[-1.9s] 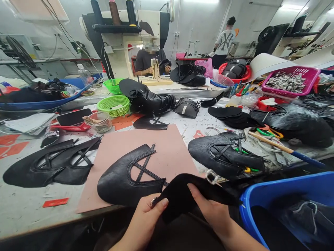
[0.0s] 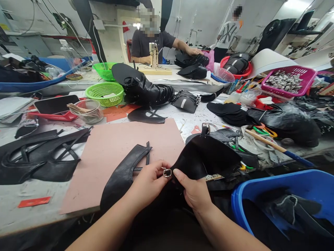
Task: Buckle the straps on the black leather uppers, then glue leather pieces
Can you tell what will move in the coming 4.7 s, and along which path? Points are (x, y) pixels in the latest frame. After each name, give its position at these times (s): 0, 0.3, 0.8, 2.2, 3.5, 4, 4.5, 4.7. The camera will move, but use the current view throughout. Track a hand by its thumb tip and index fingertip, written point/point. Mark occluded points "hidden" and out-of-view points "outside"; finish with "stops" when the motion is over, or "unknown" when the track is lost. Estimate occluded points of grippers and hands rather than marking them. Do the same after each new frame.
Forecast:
black leather heel piece with buckles: (204, 159) (198, 157) (191, 157) (186, 151) hidden hidden (140, 215) (136, 210)
black leather upper with crossed straps: (123, 178) (122, 177) (119, 175) (118, 173) (130, 150) (132, 168) (133, 170) (134, 163)
left hand: (172, 174)/(174, 173) (171, 174)/(175, 174) (171, 171)/(173, 175) (169, 163)/(165, 165) (166, 212)/(163, 219) (125, 227)/(133, 211) (124, 221)/(126, 217) (118, 206)/(119, 215)
right hand: (175, 170)/(176, 160) (174, 170)/(175, 163) (173, 169)/(173, 165) (170, 177)/(170, 164) unknown

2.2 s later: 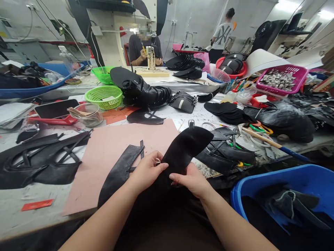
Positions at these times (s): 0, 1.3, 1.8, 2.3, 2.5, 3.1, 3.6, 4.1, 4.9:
black leather heel piece with buckles: (184, 150) hidden hidden (141, 212) (137, 207) (144, 204) (144, 207) (145, 207) (137, 210)
black leather upper with crossed straps: (119, 174) (126, 152) (117, 179) (122, 179) (127, 168) (136, 162) (134, 162) (135, 160) (136, 155)
left hand: (168, 162)/(164, 164) (167, 210)/(163, 216) (127, 222)/(134, 208) (126, 218)/(127, 215) (120, 204)/(121, 212) (128, 201)/(125, 208) (129, 198)/(130, 205) (132, 197)/(141, 196) (127, 198)/(134, 204)

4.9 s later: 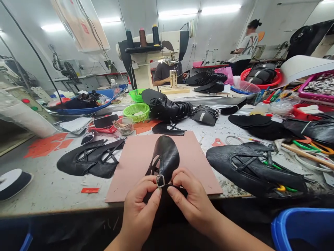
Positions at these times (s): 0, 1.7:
black leather heel piece with buckles: (166, 199) (173, 191)
left hand: (159, 188)/(163, 194) (168, 188)/(168, 192)
right hand: (171, 187)/(177, 193) (179, 181)/(182, 181)

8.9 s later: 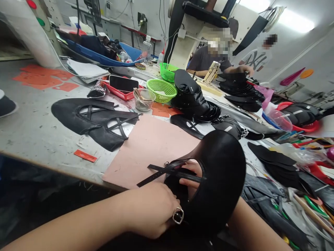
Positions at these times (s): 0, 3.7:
black leather heel piece with buckles: (180, 199) (189, 175)
black leather upper with crossed straps: (219, 171) (181, 143)
right hand: (179, 181)/(175, 171) (202, 159)/(201, 175)

